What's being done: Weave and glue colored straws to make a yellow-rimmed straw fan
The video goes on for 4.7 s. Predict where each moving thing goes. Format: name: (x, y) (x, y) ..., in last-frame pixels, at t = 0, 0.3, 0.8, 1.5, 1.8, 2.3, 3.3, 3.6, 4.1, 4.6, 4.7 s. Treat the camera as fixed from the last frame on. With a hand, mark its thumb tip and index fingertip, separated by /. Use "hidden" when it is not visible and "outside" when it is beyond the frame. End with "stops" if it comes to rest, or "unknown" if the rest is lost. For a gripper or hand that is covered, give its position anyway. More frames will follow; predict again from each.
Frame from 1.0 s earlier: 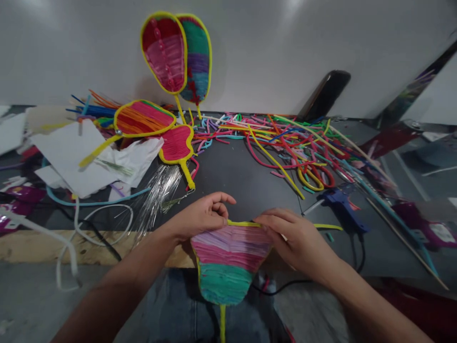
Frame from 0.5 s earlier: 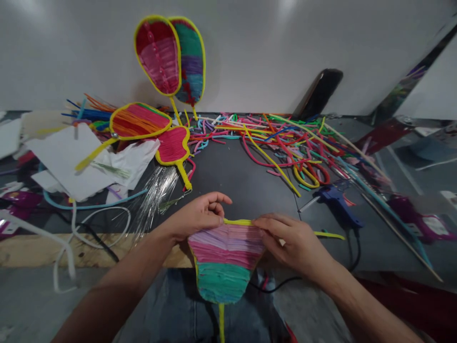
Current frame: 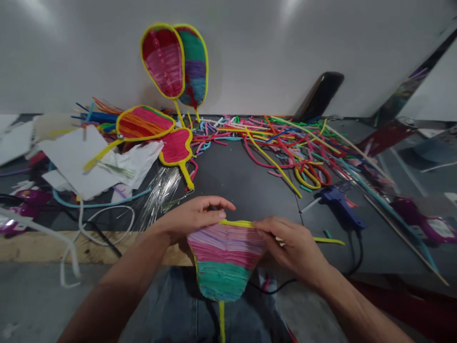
pink and teal striped fan: (225, 258) (223, 262) (223, 264) (225, 267) (224, 290) outside outside (242, 294) (246, 259) (240, 252) (239, 249)
yellow pipe cleaner rim strip: (250, 225) (250, 229) (250, 236) (250, 233) (255, 247) (288, 302) (279, 308) (268, 260) (264, 237) (253, 229) (253, 225)
left hand: (227, 216)/(235, 211) (231, 214)/(238, 222) (231, 243)/(241, 236) (221, 229)/(224, 230) (226, 246)/(221, 244) (238, 302)/(232, 296) (243, 324)/(241, 312) (236, 270)/(238, 262) (232, 239)/(237, 241) (232, 230)/(234, 230) (236, 226)/(238, 223)
right hand: (264, 231)/(251, 230) (264, 234)/(251, 234) (266, 242)/(252, 240) (264, 240)/(251, 239) (271, 258)/(257, 256) (291, 318)/(272, 289) (292, 313)/(284, 328) (282, 265)/(271, 276) (276, 236)/(261, 238) (267, 230)/(250, 230) (266, 228)/(249, 228)

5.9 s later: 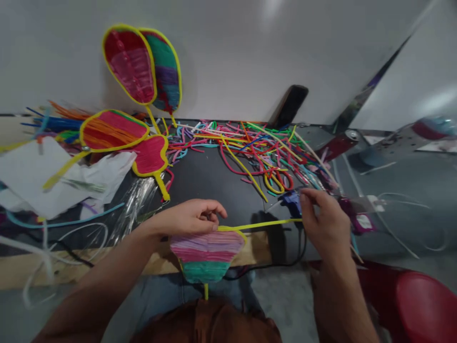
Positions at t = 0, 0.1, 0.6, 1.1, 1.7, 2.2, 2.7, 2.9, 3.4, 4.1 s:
yellow pipe cleaner rim strip: (250, 226) (252, 227) (249, 227) (250, 229) (251, 230) (250, 227) (250, 228) (251, 227) (249, 230) (235, 231)
blue hot glue gun: (292, 200) (292, 200) (308, 200) (324, 260) (266, 251) (262, 248) (265, 249) (265, 249) (334, 204) (304, 209)
right hand: (299, 199)/(295, 193) (303, 201)/(303, 196) (306, 206)/(311, 195) (309, 278)/(298, 248) (270, 270)/(257, 240) (262, 263)/(250, 239) (263, 261)/(250, 240) (262, 260)/(251, 238) (322, 218)/(334, 196) (242, 233)/(231, 224)

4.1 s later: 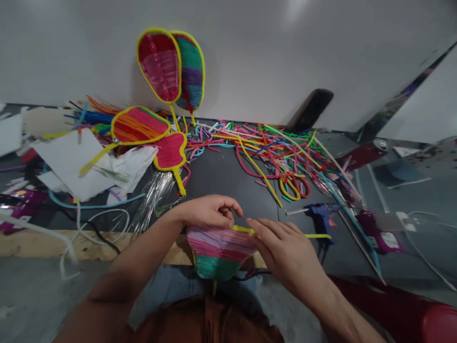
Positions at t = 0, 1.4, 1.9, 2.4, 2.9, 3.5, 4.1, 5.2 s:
pink and teal striped fan: (218, 252) (219, 251) (217, 245) (210, 221) stops
yellow pipe cleaner rim strip: (249, 231) (245, 225) (242, 217) (229, 187) (230, 187) (230, 187) (228, 188) (224, 189)
left hand: (233, 228)/(242, 219) (229, 224)/(234, 210) (207, 232)/(212, 207) (212, 186)/(216, 176) (214, 193)/(220, 178) (214, 193)/(221, 178) (213, 193)/(221, 178) (213, 190)/(216, 188)
right hand: (256, 234)/(245, 223) (251, 227)/(243, 233) (247, 219)/(240, 225) (232, 189)/(233, 195) (236, 187)/(231, 188) (237, 186)/(233, 189) (241, 191)/(228, 189) (239, 189)/(225, 190)

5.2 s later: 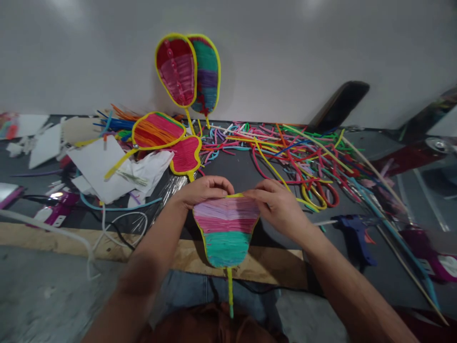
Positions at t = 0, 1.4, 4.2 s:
yellow pipe cleaner rim strip: (241, 195) (241, 197) (273, 198)
left hand: (230, 196)/(232, 194) (233, 200)/(241, 185) (242, 203)/(245, 200)
right hand: (258, 196)/(242, 196) (260, 201)/(243, 200) (310, 180)/(297, 172)

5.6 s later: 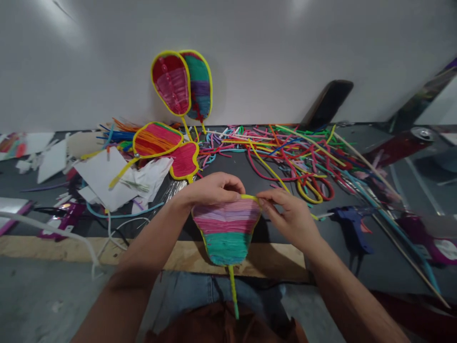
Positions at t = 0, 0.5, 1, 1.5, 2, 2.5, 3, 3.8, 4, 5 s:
pink and teal striped fan: (226, 230) (226, 230) (226, 230) (222, 230) (217, 228) stops
yellow pipe cleaner rim strip: (253, 197) (253, 199) (250, 199) (249, 199) (268, 194) (268, 194) (270, 191) stops
blue hot glue gun: (350, 222) (350, 222) (350, 222) (350, 222) (350, 222) (348, 217) (325, 215) (278, 212) (276, 211) (283, 212)
left hand: (239, 200)/(243, 200) (240, 197)/(243, 200) (245, 200)/(244, 203) (242, 200)/(240, 203) (235, 196)/(232, 198) (234, 198)/(233, 199) (235, 197)/(234, 199) (235, 200)/(235, 195) stops
right hand: (262, 201)/(256, 201) (261, 204)/(255, 201) (256, 204)/(250, 201) (257, 204)/(249, 201) (375, 216)/(368, 206) (343, 222)/(358, 213) unknown

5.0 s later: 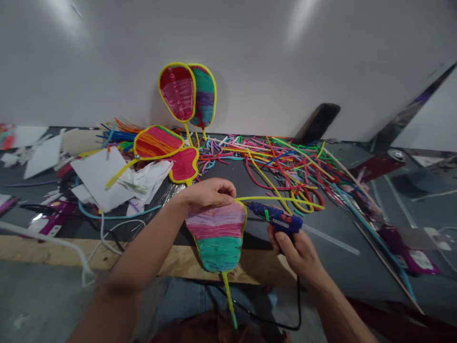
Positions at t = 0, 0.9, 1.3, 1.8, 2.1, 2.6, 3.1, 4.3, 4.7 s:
pink and teal striped fan: (217, 235) (218, 235) (216, 236) (216, 236) (216, 235) (217, 237) (220, 235) (226, 266) (225, 262)
yellow pipe cleaner rim strip: (268, 198) (254, 198) (241, 201) (241, 202) (241, 203) (254, 234) (255, 236) (259, 252) (260, 250)
blue hot glue gun: (280, 219) (294, 223) (302, 225) stops
left hand: (236, 204)/(233, 200) (237, 204)/(234, 200) (236, 203)/(234, 199) (237, 202)/(232, 200) (236, 201)/(232, 200) (237, 203)/(233, 202) (225, 184)/(225, 191) (237, 223)/(241, 202) (233, 222)/(239, 203)
right hand: (277, 231)/(272, 237) (268, 206)/(258, 196) (246, 201)/(245, 202) (246, 206)/(243, 205) (247, 212)/(240, 207) (243, 212)/(246, 212) (249, 209)/(253, 210) (237, 225)/(242, 226) (242, 224)/(242, 227)

